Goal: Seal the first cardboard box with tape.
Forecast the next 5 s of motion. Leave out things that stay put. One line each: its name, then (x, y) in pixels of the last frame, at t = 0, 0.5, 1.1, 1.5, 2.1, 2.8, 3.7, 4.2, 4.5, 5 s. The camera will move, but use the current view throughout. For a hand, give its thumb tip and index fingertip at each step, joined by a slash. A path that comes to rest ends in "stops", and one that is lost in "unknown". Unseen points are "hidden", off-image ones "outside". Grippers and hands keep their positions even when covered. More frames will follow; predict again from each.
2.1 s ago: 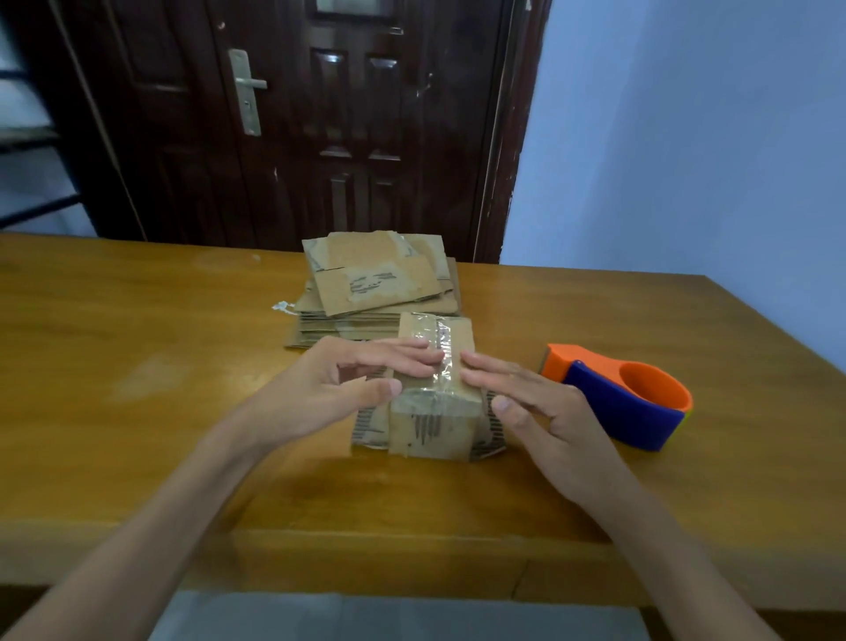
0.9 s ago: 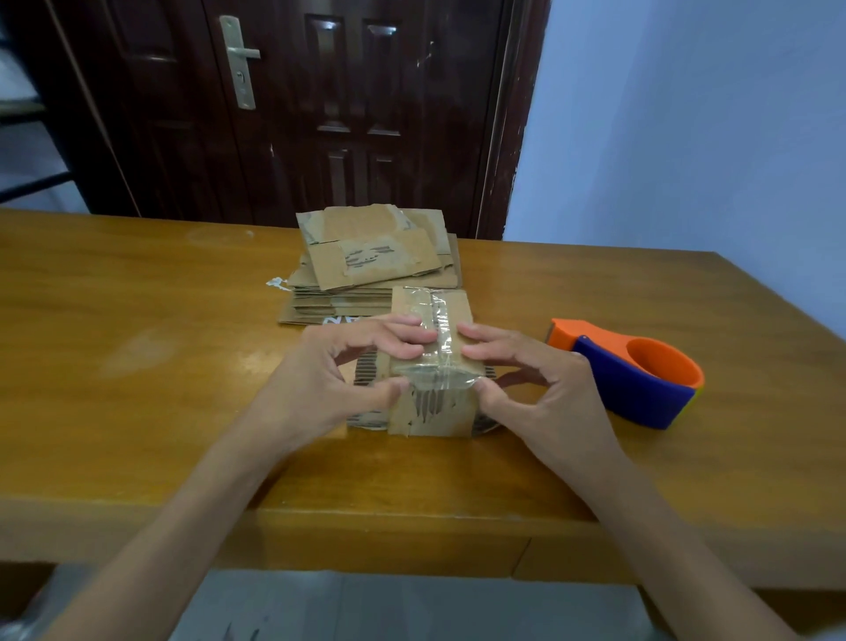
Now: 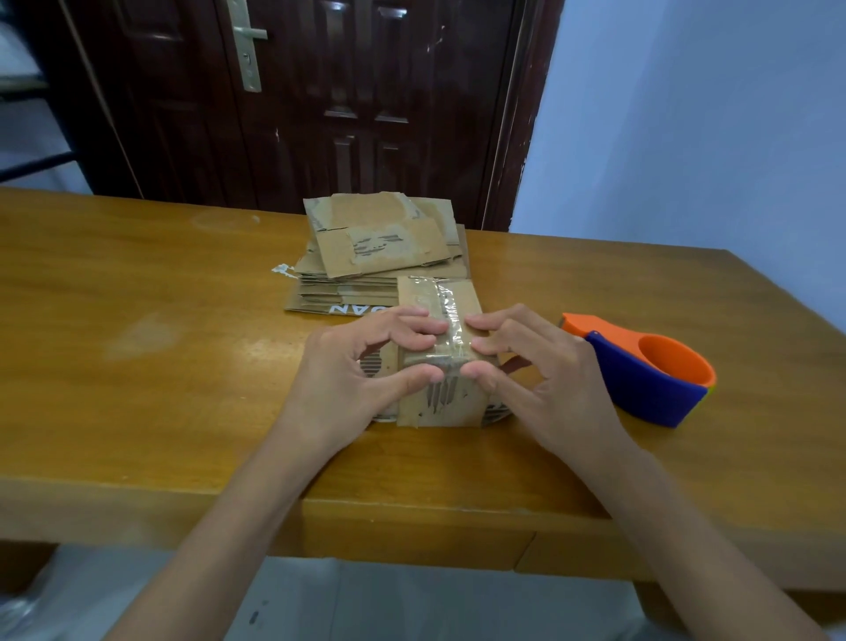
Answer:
small taped cardboard box: (440, 354) (441, 355) (440, 391) (419, 370) (440, 367) (438, 352) stops
orange and blue tape dispenser: (640, 370) (640, 370) (640, 370) (640, 370) (612, 359) (622, 435) (577, 460) (580, 465) (585, 464) (594, 468)
left hand: (438, 370)/(432, 338) (445, 366)/(437, 339) (381, 330)/(420, 325) (407, 386)/(417, 343) (460, 388)/(431, 345) (545, 368)/(559, 387) (491, 372)/(515, 441) (501, 410)/(493, 428) (504, 428)/(514, 409) (515, 469)/(505, 457)
right hand: (468, 356)/(474, 342) (460, 355)/(475, 353) (495, 327)/(480, 302) (443, 305)/(455, 253) (601, 384)/(619, 319) (656, 506)/(666, 373) (665, 520)/(576, 390) (670, 514)/(578, 390) (670, 516)/(582, 400) (690, 518)/(591, 407)

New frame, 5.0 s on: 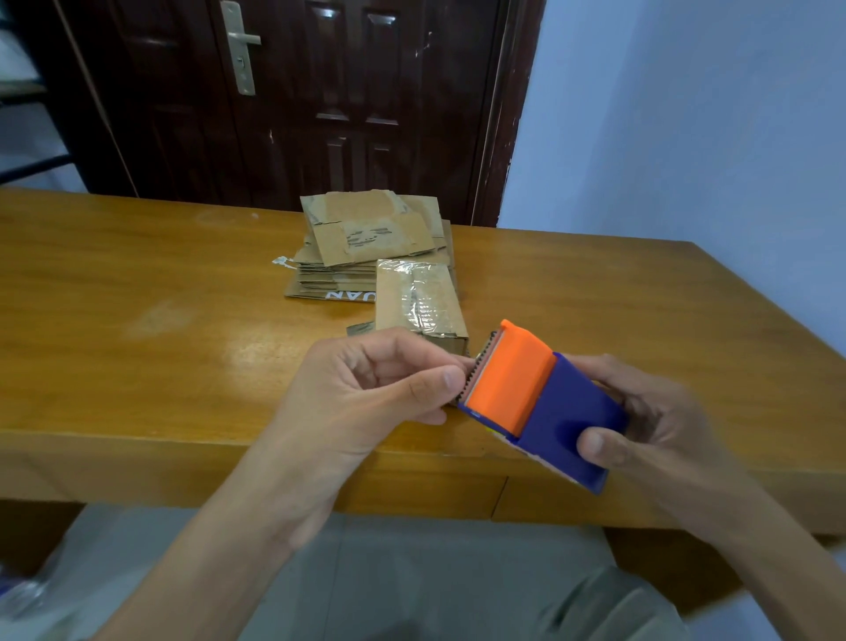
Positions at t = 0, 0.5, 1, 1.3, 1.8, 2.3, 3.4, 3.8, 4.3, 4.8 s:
small taped cardboard box: (419, 320) (419, 320) (419, 320) (419, 320) (419, 320) (419, 320) (424, 306) (438, 303) stops
orange and blue tape dispenser: (542, 403) (558, 405) (550, 360) (569, 286) (575, 288) (549, 314) (532, 330) (549, 329) (551, 339) (548, 338)
left hand: (469, 384)/(464, 381) (444, 362)/(452, 375) (452, 352)/(403, 336) (365, 307)/(299, 300) (346, 300)/(291, 297) (349, 305)/(304, 317) (368, 315)/(378, 280) (430, 324)/(449, 299) (425, 321)/(446, 302) (434, 317)/(455, 302)
right hand: (590, 411)/(537, 353) (606, 406)/(552, 339) (578, 405)/(534, 329) (598, 326)/(541, 283) (585, 302)/(548, 286) (565, 316)/(532, 308) (534, 319)/(515, 324) (556, 320)/(535, 316) (555, 327)/(539, 322) (531, 325)/(535, 302)

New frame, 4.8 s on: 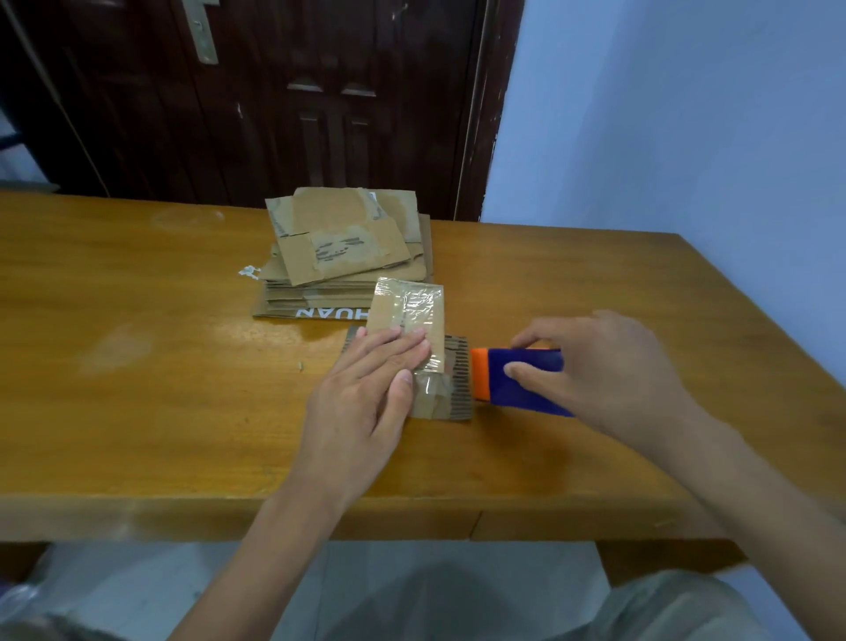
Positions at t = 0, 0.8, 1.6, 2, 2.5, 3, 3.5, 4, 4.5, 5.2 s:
orange and blue tape dispenser: (521, 379) (595, 374) stops
left hand: (402, 361)/(425, 338) (412, 366)/(427, 339) (365, 322)/(393, 299) (354, 349)/(392, 329) (365, 373)/(386, 335) (376, 370)/(378, 334) (384, 362)/(381, 332) (390, 363)/(381, 331) (406, 364)/(386, 340) (388, 353)/(386, 326)
right hand: (503, 365)/(510, 334) (442, 404)/(450, 352) (483, 384)/(481, 323) (478, 364)/(446, 334) (454, 369)/(440, 339) (446, 373)/(439, 349) (449, 359)/(444, 350) (443, 367)/(446, 352) (420, 361)/(444, 354) (438, 356)/(442, 355)

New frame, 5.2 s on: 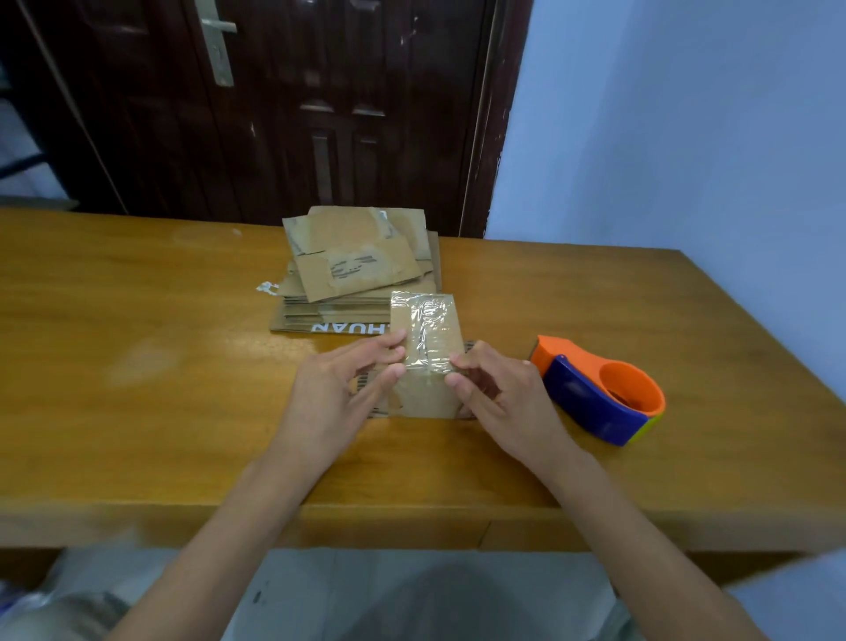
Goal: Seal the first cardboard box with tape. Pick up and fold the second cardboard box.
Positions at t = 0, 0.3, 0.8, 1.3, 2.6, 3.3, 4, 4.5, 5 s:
small taped cardboard box: (426, 357) (425, 359) (373, 368) (175, 316) (199, 264) stops
larger brown cardboard box: (354, 250) (354, 250) (354, 250) (354, 250) (339, 283) (430, 350) (438, 377) (452, 389) (444, 392)
left hand: (403, 368)/(401, 342) (402, 372)/(404, 347) (335, 376)/(343, 362) (119, 321)/(124, 317) (293, 262)/(295, 247) (384, 306)/(375, 274) (434, 384)/(389, 305) (449, 420)/(375, 278) (442, 385)/(409, 293)
right hand: (451, 371)/(453, 369) (460, 369)/(451, 366) (397, 393)/(392, 367) (178, 326)/(172, 313) (332, 318)/(339, 270) (491, 315)/(483, 301) (475, 372)/(504, 316) (492, 399)/(530, 307) (484, 374)/(504, 306)

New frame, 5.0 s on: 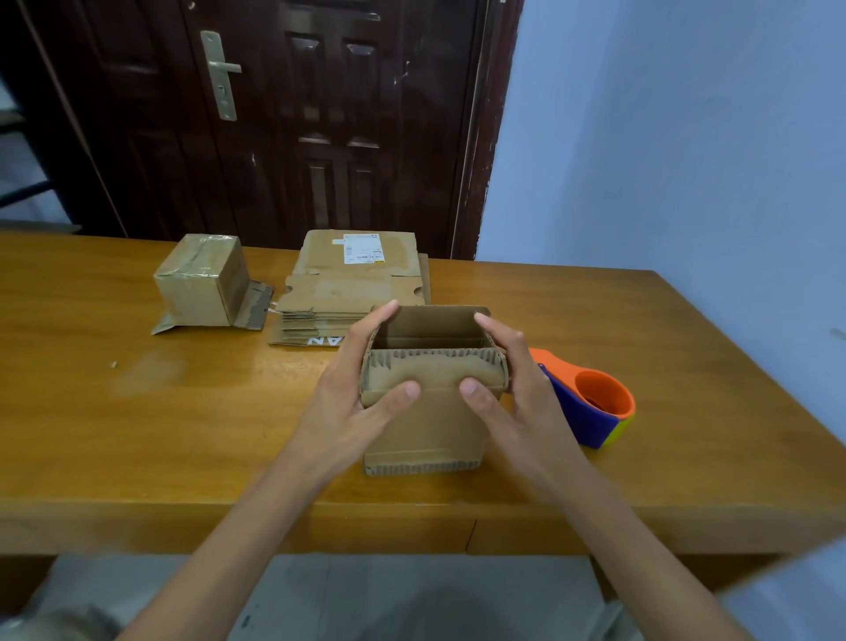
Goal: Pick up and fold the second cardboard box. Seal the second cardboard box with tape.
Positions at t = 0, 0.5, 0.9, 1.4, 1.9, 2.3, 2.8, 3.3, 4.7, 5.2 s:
orange and blue tape dispenser: (587, 398) (587, 398) (587, 398) (587, 398) (550, 385) (541, 393) (501, 401) (502, 407) hidden (502, 435)
larger brown cardboard box: (428, 394) (444, 394) (449, 398) (449, 403) (408, 385) (417, 403) (411, 409) (406, 406) (423, 351) (414, 374)
left hand: (424, 382)/(396, 303) (398, 353)/(423, 308) (425, 348)/(448, 344) (396, 364)/(418, 352) (440, 348)/(437, 341) (486, 400)/(467, 381) (488, 416)/(477, 318) (441, 420)/(470, 332) (448, 412)/(468, 358) (428, 414)/(446, 386)
right hand: (462, 373)/(481, 315) (480, 355)/(473, 334) (496, 354)/(490, 335) (498, 367)/(488, 357) (524, 366)/(533, 335) (543, 403)/(559, 353) (528, 373)/(479, 379) (535, 394)/(482, 394) unknown

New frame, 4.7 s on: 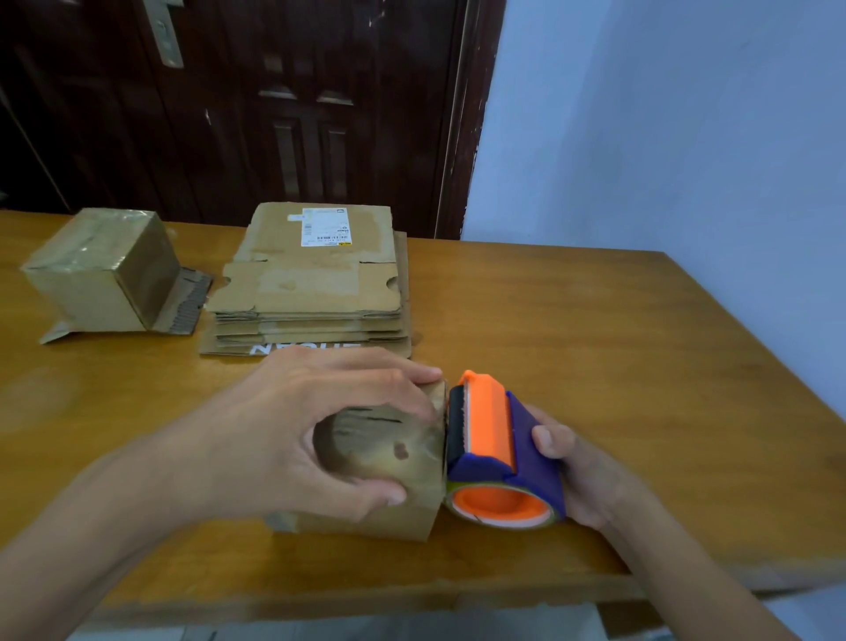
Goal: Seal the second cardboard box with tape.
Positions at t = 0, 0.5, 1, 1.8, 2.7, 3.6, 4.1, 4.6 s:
orange and blue tape dispenser: hidden (493, 450) (489, 448) (502, 470) (248, 416) (480, 400) (549, 418) (498, 450)
larger brown cardboard box: (368, 460) (365, 455) (372, 457) (374, 473) (326, 481) (324, 470) (340, 466) (350, 464)
left hand: (421, 516)/(453, 418) (395, 490)/(422, 437) (404, 479)/(423, 416) (418, 507)/(431, 424) (268, 457)/(267, 358) (242, 460)/(269, 345) (261, 453)/(309, 364) (282, 437)/(323, 366)

